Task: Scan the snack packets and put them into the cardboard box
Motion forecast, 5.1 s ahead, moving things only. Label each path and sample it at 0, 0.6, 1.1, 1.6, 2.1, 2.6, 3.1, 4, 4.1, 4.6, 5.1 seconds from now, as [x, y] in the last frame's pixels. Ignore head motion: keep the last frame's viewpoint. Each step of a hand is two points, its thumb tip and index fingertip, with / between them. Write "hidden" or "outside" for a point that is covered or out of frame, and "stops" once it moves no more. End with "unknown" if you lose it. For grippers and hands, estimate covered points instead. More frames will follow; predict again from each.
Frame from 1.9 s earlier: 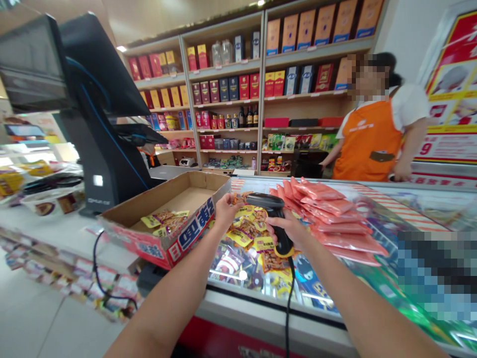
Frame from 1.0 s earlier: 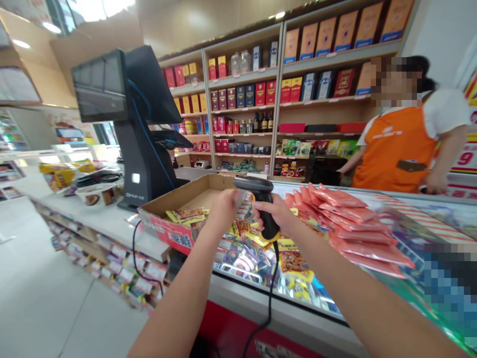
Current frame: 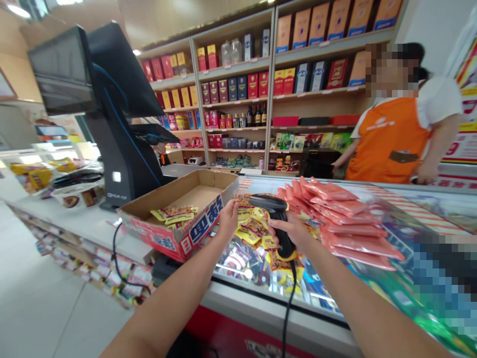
black handheld barcode scanner: [277, 214] [277, 215] [273, 214] [237, 193] [289, 199] [298, 203] [292, 207] [291, 209] [291, 209] [290, 210] [252, 192]
yellow snack packet: [244, 205] [243, 205] [239, 199] [206, 206] [162, 216] stops
right hand: [267, 223]/[271, 224] [266, 223]/[272, 224] [262, 223]/[269, 226] [226, 202]/[229, 200] [276, 206]/[282, 211] [284, 208]/[291, 216] [280, 213]/[285, 221] [280, 214]/[283, 216] [280, 214]/[284, 218] [277, 216]/[284, 221] [241, 202]/[247, 203]

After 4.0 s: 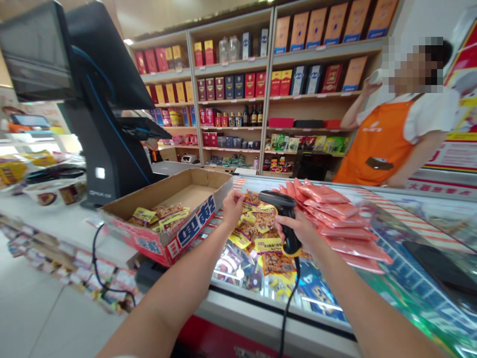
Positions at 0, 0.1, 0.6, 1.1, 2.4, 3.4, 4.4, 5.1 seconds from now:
black handheld barcode scanner: [285, 212] [285, 212] [284, 213] [246, 194] [287, 210] [275, 221] [260, 198] [285, 201]
yellow snack packet: [250, 200] [251, 200] [251, 200] hidden [173, 215] [173, 215] [173, 215] hidden
yellow snack packet: hidden hidden hidden hidden [246, 192] [234, 202] hidden [173, 212]
left hand: [243, 196]/[242, 198] [243, 196]/[243, 199] [243, 196]/[243, 198] [182, 177]/[178, 167] [245, 192]/[241, 194] [245, 202]/[236, 209] unknown
right hand: [273, 217]/[277, 219] [274, 217]/[278, 221] [271, 218]/[277, 224] [233, 205]/[241, 206] [275, 215]/[279, 223] [265, 233]/[270, 237] [247, 210]/[253, 212] [271, 207]/[278, 212]

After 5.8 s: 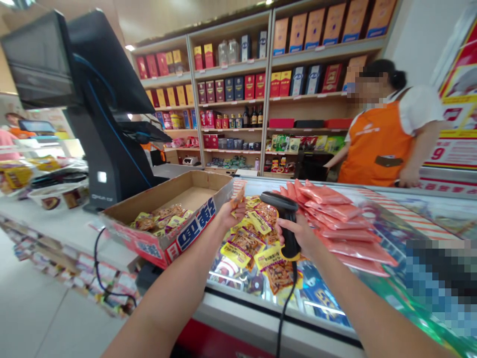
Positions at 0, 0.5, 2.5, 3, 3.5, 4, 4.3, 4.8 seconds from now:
black handheld barcode scanner: [286, 214] [274, 223] [286, 213] [277, 222] [275, 224] [274, 224] [271, 222] [233, 202]
yellow snack packet: [239, 204] [237, 204] [141, 210] stops
yellow snack packet: hidden hidden [249, 217] [242, 211] [245, 209] [244, 209] [238, 204] [135, 216]
left hand: [245, 202]/[242, 199] [246, 209]/[236, 212] [250, 239]/[247, 216] [240, 217]/[232, 211] [246, 212]/[237, 206] [246, 212]/[237, 205] [242, 206]/[233, 202] [176, 188]/[174, 168]
right hand: [274, 220]/[279, 229] [264, 236]/[268, 235] [274, 217]/[280, 222] [266, 229]/[273, 231] [264, 232]/[271, 237] [264, 232]/[270, 237] [260, 230]/[269, 237] [216, 214]/[222, 210]

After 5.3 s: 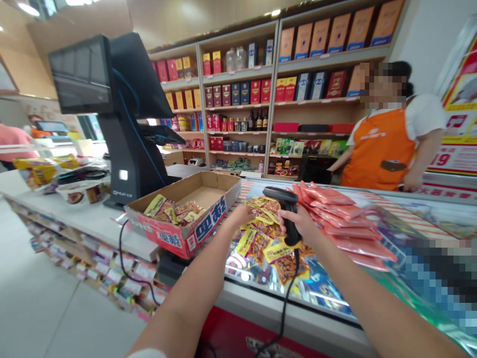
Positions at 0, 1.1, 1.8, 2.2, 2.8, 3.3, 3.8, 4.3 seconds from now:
black handheld barcode scanner: [288, 207] [289, 215] [291, 214] [281, 206] [265, 200] [297, 209] [302, 211] [296, 215]
yellow snack packet: [253, 212] [250, 198] [250, 198] [242, 187] [177, 214] stops
yellow snack packet: hidden [253, 245] [253, 245] [253, 245] [253, 245] [262, 232] [263, 200] [263, 202]
left hand: [254, 217]/[251, 220] [256, 203]/[253, 201] [256, 203]/[253, 201] [251, 189]/[246, 190] [233, 204]/[235, 198] [255, 248]/[258, 227] [261, 202]/[256, 199] [262, 207]/[262, 204]
right hand: [276, 213]/[282, 218] [278, 221]/[284, 229] [280, 219]/[286, 227] [270, 214]/[277, 222] [254, 209]/[260, 213] [286, 214]/[291, 221] [292, 214]/[295, 220] [285, 221]/[288, 223]

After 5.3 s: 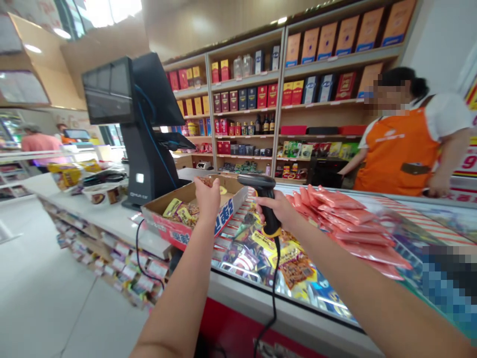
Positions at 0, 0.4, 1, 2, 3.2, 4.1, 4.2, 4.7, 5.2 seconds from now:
black handheld barcode scanner: [265, 194] [282, 200] [307, 206] [304, 218] [291, 214] [295, 207] [300, 211] [296, 218] [297, 217]
yellow snack packet: [214, 186] [202, 212] [202, 212] [202, 212] [202, 212] hidden hidden hidden hidden
yellow snack packet: [294, 264] [294, 264] [291, 238] hidden hidden hidden hidden hidden hidden
yellow snack packet: hidden hidden hidden [271, 206] [256, 194] [186, 213] stops
yellow snack packet: hidden hidden hidden hidden hidden [267, 206] [266, 207] [256, 208] [257, 195]
left hand: [216, 179]/[203, 173] [270, 225]/[267, 214] [289, 249]/[286, 235] [274, 210]/[270, 203] [254, 195]/[253, 187] [269, 207]/[262, 205] [270, 209]/[261, 206] [262, 216]/[256, 209] [264, 198]/[255, 196]
right hand: [253, 200]/[256, 200] [270, 207]/[274, 206] [294, 210]/[298, 211] [294, 223]/[300, 229] [280, 217]/[287, 224] [284, 210]/[289, 215] [289, 213]/[295, 220] [284, 222]/[294, 232] [286, 221]/[294, 230]

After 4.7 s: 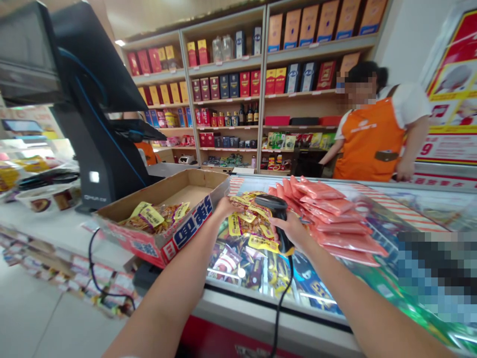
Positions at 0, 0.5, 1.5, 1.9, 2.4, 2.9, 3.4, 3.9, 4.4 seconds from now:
black handheld barcode scanner: [277, 214] [278, 212] [256, 203] [240, 200] [282, 206] [277, 207] [277, 209] [273, 210] [232, 194]
yellow snack packet: [239, 203] [239, 190] [200, 170] [171, 215] [171, 215] [171, 215] [171, 215] [171, 215] hidden
yellow snack packet: hidden hidden hidden hidden [245, 203] [243, 199] [245, 200] [242, 196] [179, 189]
left hand: [244, 212]/[238, 205] [244, 193]/[236, 191] [201, 176]/[191, 167] [199, 179]/[198, 167] [250, 215]/[240, 212] [239, 197]/[232, 199] [241, 199]/[235, 201] [238, 196]/[234, 199] [168, 184]/[160, 168]
right hand: [265, 219]/[275, 228] [267, 218]/[275, 227] [242, 211]/[251, 213] [226, 209]/[234, 209] [269, 210]/[276, 219] [266, 212]/[273, 220] [266, 214]/[271, 226] [261, 216]/[269, 223] [219, 203]/[223, 201]

